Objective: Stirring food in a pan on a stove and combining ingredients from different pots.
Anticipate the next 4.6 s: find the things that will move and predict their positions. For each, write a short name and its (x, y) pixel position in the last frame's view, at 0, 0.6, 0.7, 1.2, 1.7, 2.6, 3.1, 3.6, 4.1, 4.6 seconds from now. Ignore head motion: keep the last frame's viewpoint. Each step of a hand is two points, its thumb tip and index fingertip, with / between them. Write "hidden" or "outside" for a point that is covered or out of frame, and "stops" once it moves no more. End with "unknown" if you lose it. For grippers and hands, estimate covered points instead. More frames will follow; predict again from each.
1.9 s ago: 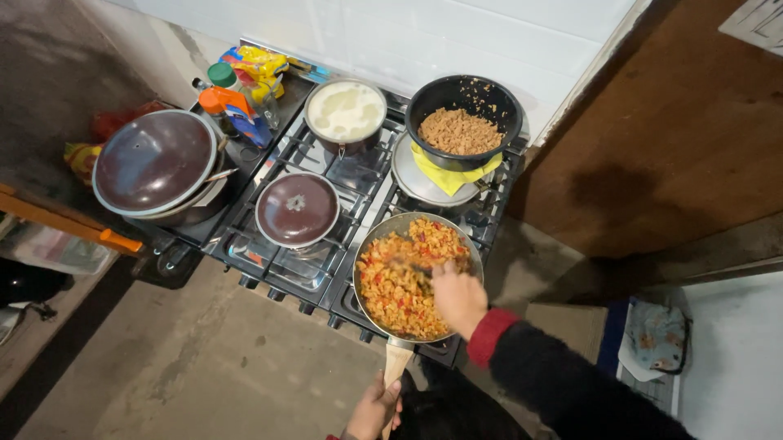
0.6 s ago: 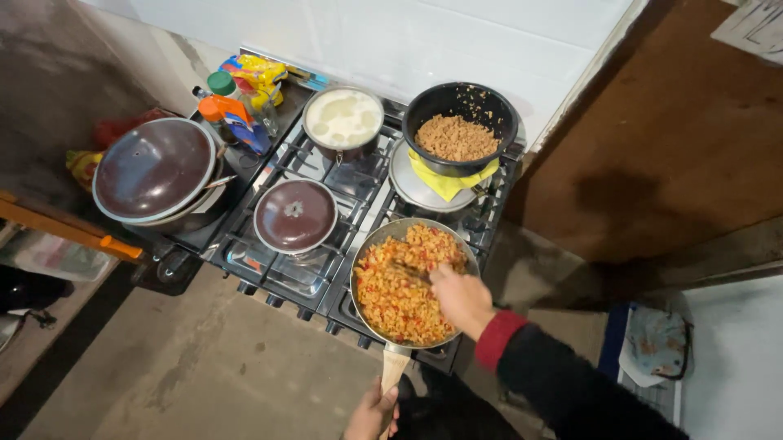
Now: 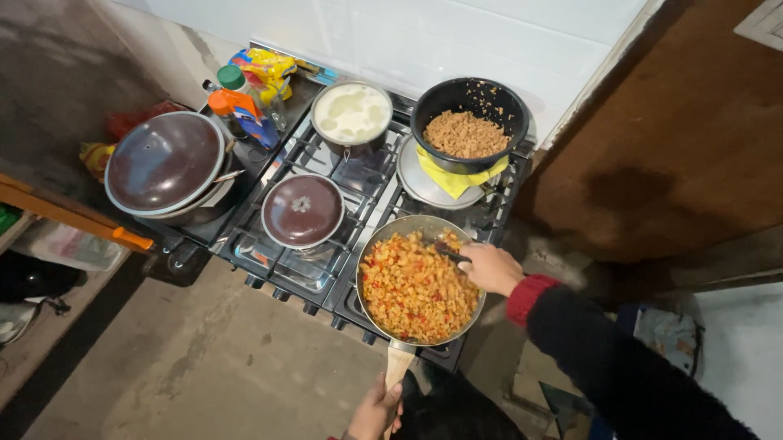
black plastic spatula: (454, 255) (431, 278) (437, 283) (464, 254) (445, 281) (423, 289) (434, 296) (461, 310) (437, 262) (440, 265)
left hand: (399, 386)/(391, 373) (400, 387)/(398, 381) (398, 386)/(396, 379) (399, 386)/(399, 385) (398, 389)/(398, 389) (396, 390)/(397, 387) (395, 388)/(396, 389) (397, 386)/(398, 386) (399, 389)/(397, 379) (399, 387)/(395, 375)
right hand: (462, 265)/(463, 261) (450, 294)/(453, 290) (461, 296)/(457, 284) (468, 267)/(474, 261) (462, 300)/(465, 289) (439, 306)/(444, 297) (441, 310)/(449, 306) (481, 309)/(474, 307) (461, 258)/(452, 259) (453, 269)/(454, 270)

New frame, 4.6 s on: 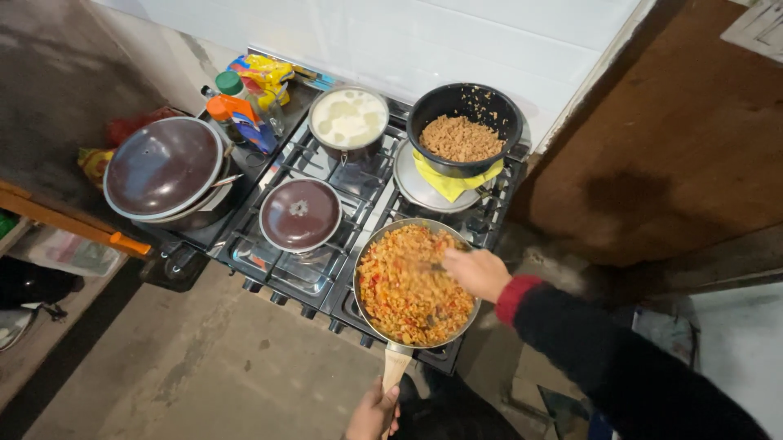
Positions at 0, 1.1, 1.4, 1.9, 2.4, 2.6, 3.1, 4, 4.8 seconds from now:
black plastic spatula: (437, 266) (469, 283) (469, 288) (469, 287) (505, 260) (526, 246) (538, 203) (365, 204) (421, 210)
black bowl of mince: (465, 128) (465, 128) (465, 128) (465, 128) (465, 128) (463, 128) (436, 155) (374, 235) (382, 235)
left hand: (397, 388)/(393, 376) (394, 388)/(393, 378) (395, 388)/(395, 377) (395, 389)/(395, 385) (405, 177)/(399, 173) (437, 150)/(433, 157) (400, 185)/(408, 177) (324, 218)/(326, 198) (358, 234)/(331, 201)
right hand: (450, 270)/(451, 271) (484, 303)/(487, 297) (482, 309)/(487, 305) (480, 306)/(487, 304) (508, 272)/(498, 261) (529, 252)/(518, 249) (542, 223)/(531, 212) (394, 212)/(373, 209) (439, 205)/(423, 191)

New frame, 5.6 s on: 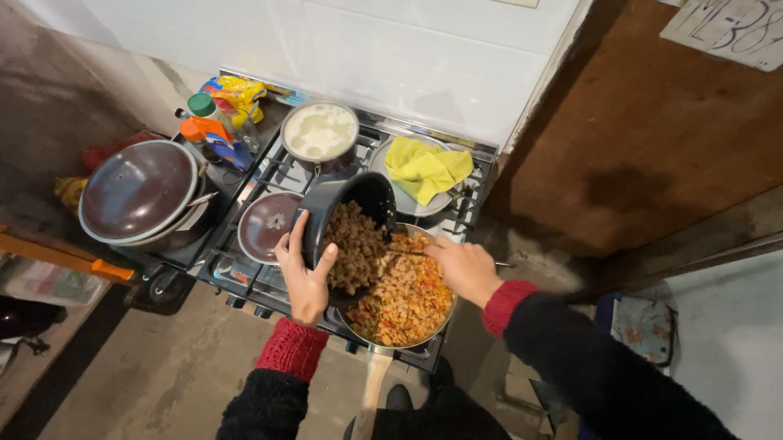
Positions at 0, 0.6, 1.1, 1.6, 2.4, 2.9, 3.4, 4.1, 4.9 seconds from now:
black plastic spatula: (420, 251) (403, 267) (376, 294) (413, 287) (392, 301) (393, 291) (371, 303) (405, 290) (400, 296)
black bowl of mince: (346, 240) (345, 243) (342, 240) (330, 255) (315, 259) (333, 263) (336, 263) (325, 278) (253, 316)
left hand: (335, 246)/(301, 214) (339, 253)/(307, 221) (340, 256)/(304, 223) (330, 273)/(293, 238) (306, 280)/(266, 249) (337, 285)/(299, 249) (337, 285)/(300, 248) (325, 296)/(285, 263) (190, 357)/(210, 325)
right hand: (448, 266)/(427, 253) (431, 283)/(409, 265) (404, 321)/(381, 300) (441, 313)/(426, 289) (423, 318)/(409, 293) (415, 315)/(409, 299) (389, 338)/(373, 316) (423, 325)/(420, 293) (423, 314)/(417, 299)

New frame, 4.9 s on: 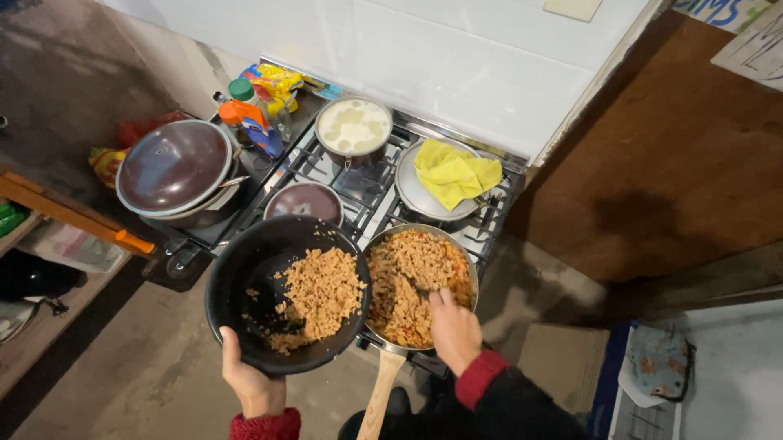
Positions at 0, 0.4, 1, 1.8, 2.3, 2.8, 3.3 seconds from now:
black plastic spatula: (423, 293) (418, 294) (434, 277) (445, 280) (459, 274) (440, 278) (436, 269)
black bowl of mince: (289, 295) (286, 298) (288, 301) (282, 307) (273, 320) (265, 325) (270, 317)
left hand: (223, 328)/(242, 301) (219, 335)/(238, 306) (222, 338)/(241, 311) (218, 348)/(240, 320) (208, 365)/(229, 336) (199, 371)/(221, 341) (205, 362)/(227, 332)
right hand: (445, 313)/(440, 298) (438, 315)/(433, 299) (454, 294)/(450, 283) (455, 300)/(453, 278) (470, 289)/(473, 276) (448, 300)/(455, 282) (454, 284)/(454, 274)

